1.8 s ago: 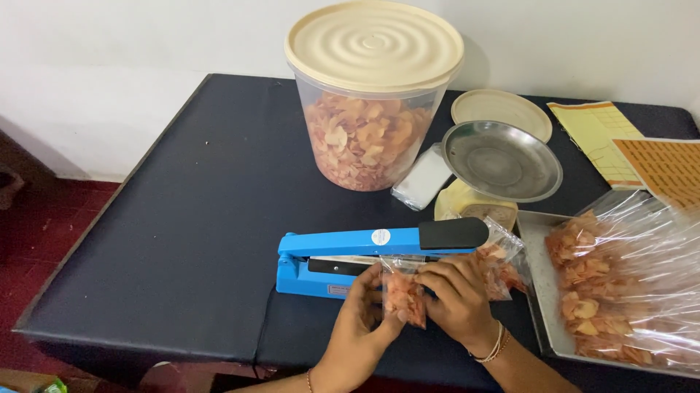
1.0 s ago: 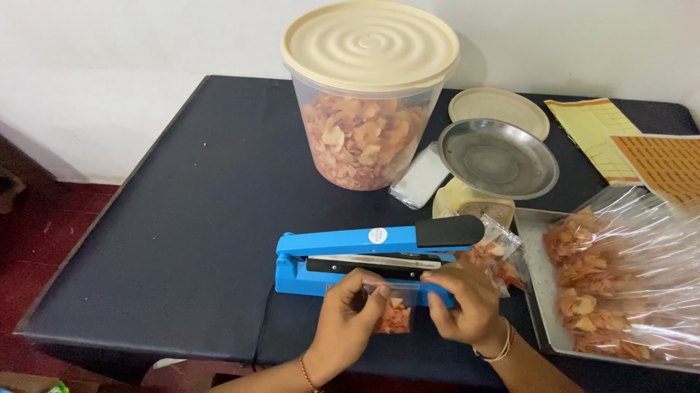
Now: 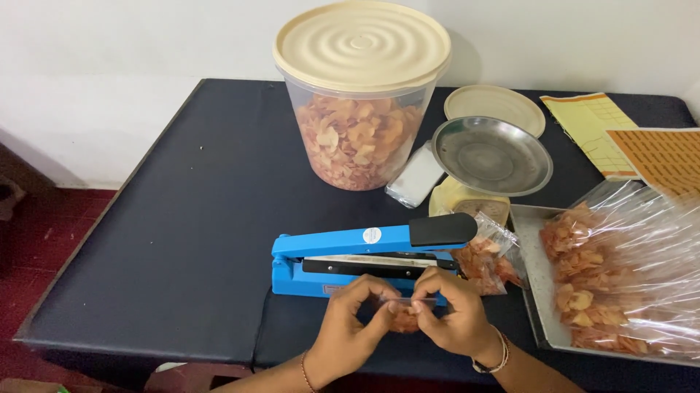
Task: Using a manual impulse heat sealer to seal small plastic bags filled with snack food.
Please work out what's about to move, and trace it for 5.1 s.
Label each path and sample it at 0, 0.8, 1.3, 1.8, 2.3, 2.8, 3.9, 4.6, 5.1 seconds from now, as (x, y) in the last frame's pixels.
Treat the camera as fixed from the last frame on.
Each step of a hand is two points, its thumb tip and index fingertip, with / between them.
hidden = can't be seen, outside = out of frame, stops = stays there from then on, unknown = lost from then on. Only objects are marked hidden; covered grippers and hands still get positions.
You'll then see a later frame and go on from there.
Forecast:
small clear bag of chips: (404, 317) (401, 321) (402, 316) (398, 310) (407, 305) (390, 310) stops
left hand: (397, 300)/(397, 304) (395, 304)/(394, 309) (387, 296)/(388, 301) (382, 287)/(385, 297) (389, 298)/(381, 278) (415, 337)/(399, 273) (398, 313)/(405, 294) (398, 314)/(403, 299) (394, 309)/(401, 289)
right hand: (414, 300)/(417, 306) (411, 308)/(413, 307) (418, 298)/(417, 297) (423, 289)/(424, 294) (424, 292)/(427, 295) (429, 338)/(402, 292) (426, 278)/(420, 277) (429, 278)/(425, 277) (492, 260)/(473, 264)

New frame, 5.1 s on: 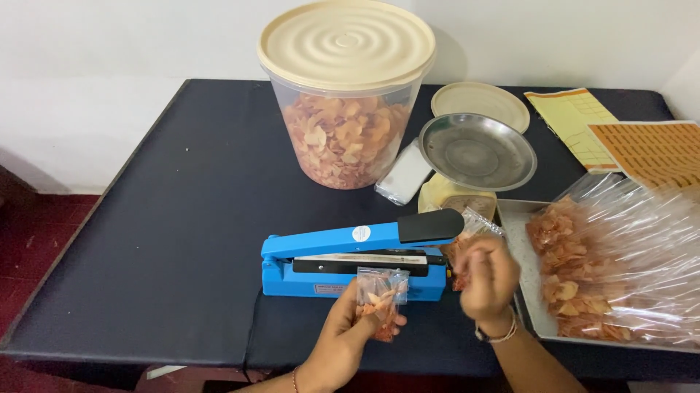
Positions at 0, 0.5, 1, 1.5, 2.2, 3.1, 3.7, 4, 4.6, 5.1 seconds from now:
small clear bag of chips: (381, 301) (377, 299) (379, 299) (386, 310) (385, 312) (388, 315) (392, 307) (392, 310) (396, 315) (498, 275)
left hand: (385, 305)/(392, 285) (380, 302)/(387, 281) (382, 303)/(389, 286) (397, 318)/(408, 304) (380, 290)/(389, 302) (388, 299)/(390, 302) (376, 288)/(387, 294) (375, 289)/(383, 292) (372, 289)/(376, 298) (398, 327)/(401, 328)
right hand: (479, 253)/(462, 257) (502, 227)/(490, 260) (507, 233)/(484, 259) (409, 300)/(402, 289) (407, 295)/(404, 299) (405, 298)/(399, 296) (414, 290)/(422, 297) (413, 291)/(424, 303) (419, 294)/(426, 304) (550, 266)/(540, 268)

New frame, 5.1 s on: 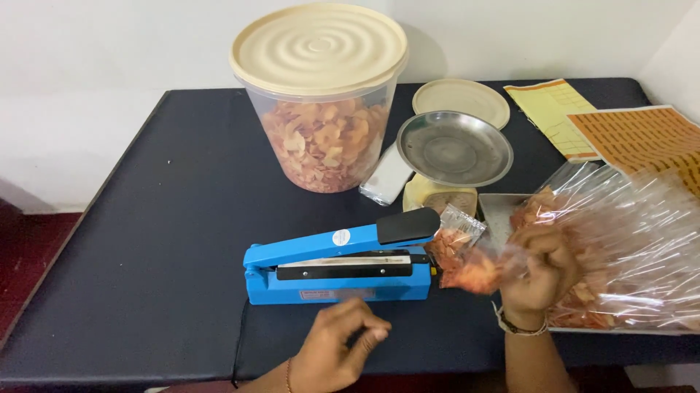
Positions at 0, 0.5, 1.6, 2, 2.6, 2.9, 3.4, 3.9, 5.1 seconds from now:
small clear bag of chips: (481, 271) (489, 241) (454, 290) stops
small clear bag of chips: (456, 231) (456, 231) (456, 231) (456, 231) (453, 236) (463, 232) (520, 173) (475, 139) (462, 153)
left hand: (385, 329)/(388, 330) (381, 318)/(392, 306) (388, 328)/(392, 309) (391, 332)/(394, 312) (390, 334)/(392, 315) stops
right hand: (532, 258)/(523, 260) (521, 216)/(520, 215) (474, 229)/(472, 224) (463, 235)/(462, 229) (470, 232)/(475, 217) (490, 227)/(490, 216) (545, 120)/(559, 117) (485, 108)/(471, 110) (445, 229)/(447, 234)

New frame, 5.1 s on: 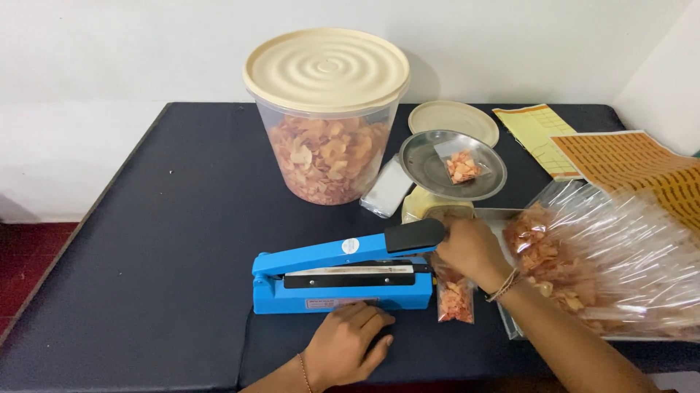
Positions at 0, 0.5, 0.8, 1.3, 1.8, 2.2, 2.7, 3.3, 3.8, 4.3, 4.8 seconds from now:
small clear bag of chips: (455, 298) (455, 298) (455, 298) (455, 298) (455, 298) (455, 298) (455, 298) (455, 298) (464, 285) (480, 145) (470, 146)
small clear bag of chips: (446, 259) (456, 220) (461, 154) (430, 156) (427, 157) (424, 153) (425, 163) stops
right hand: (442, 239)/(444, 244) (480, 216)/(479, 210) (471, 120)/(464, 120) (437, 128)/(434, 139) (443, 131)/(432, 141) (441, 129)/(430, 141) (431, 125)/(451, 112) (459, 293)/(446, 248) (471, 289)/(473, 289) (480, 111)/(471, 98) (456, 121)/(461, 120)

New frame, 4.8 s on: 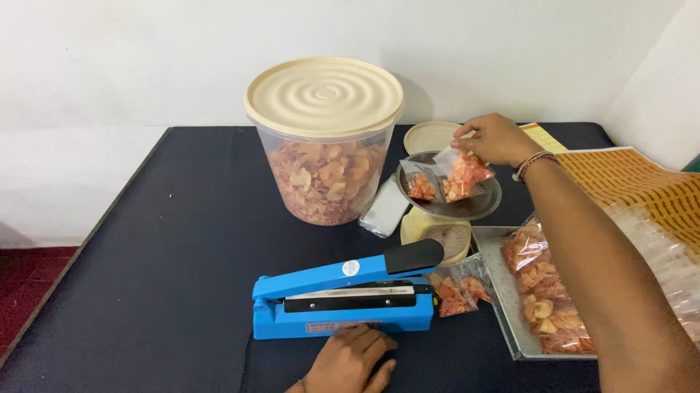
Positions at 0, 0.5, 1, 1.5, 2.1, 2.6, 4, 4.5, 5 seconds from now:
small clear bag of chips: (474, 285) (474, 285) (473, 294) (473, 301) (494, 294) (431, 161) (429, 186) stops
small clear bag of chips: (452, 296) (452, 296) (452, 296) (452, 296) (452, 296) (452, 296) (446, 297) (478, 272) (457, 158)
right hand: (451, 144)/(456, 143) (475, 141)/(484, 141) (455, 299)/(458, 271) (445, 298)/(459, 260) (490, 270)/(476, 261) (443, 133)/(433, 130) (432, 285)/(446, 274) (468, 279)/(471, 255) (439, 152)/(459, 131)

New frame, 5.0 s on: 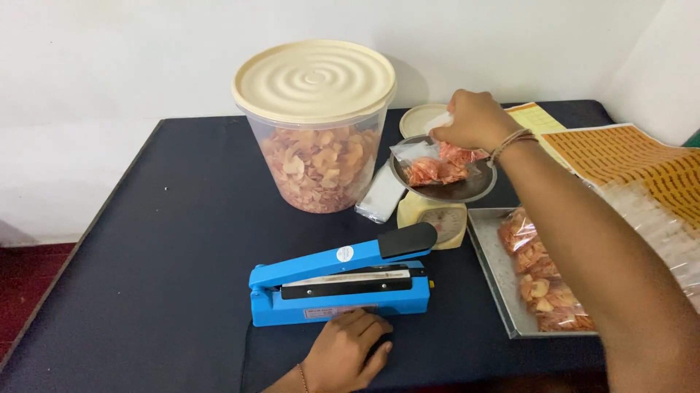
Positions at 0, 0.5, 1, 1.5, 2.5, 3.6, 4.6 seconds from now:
small clear bag of chips: (450, 140) (442, 154) (445, 151) (445, 151) (445, 151) (445, 151) (434, 149)
right hand: (432, 134)/(452, 113) (421, 140)/(444, 128) (499, 129)/(496, 143) (447, 244)/(450, 257) (425, 254)/(429, 270) (497, 126)/(497, 139) (427, 151)/(441, 132)

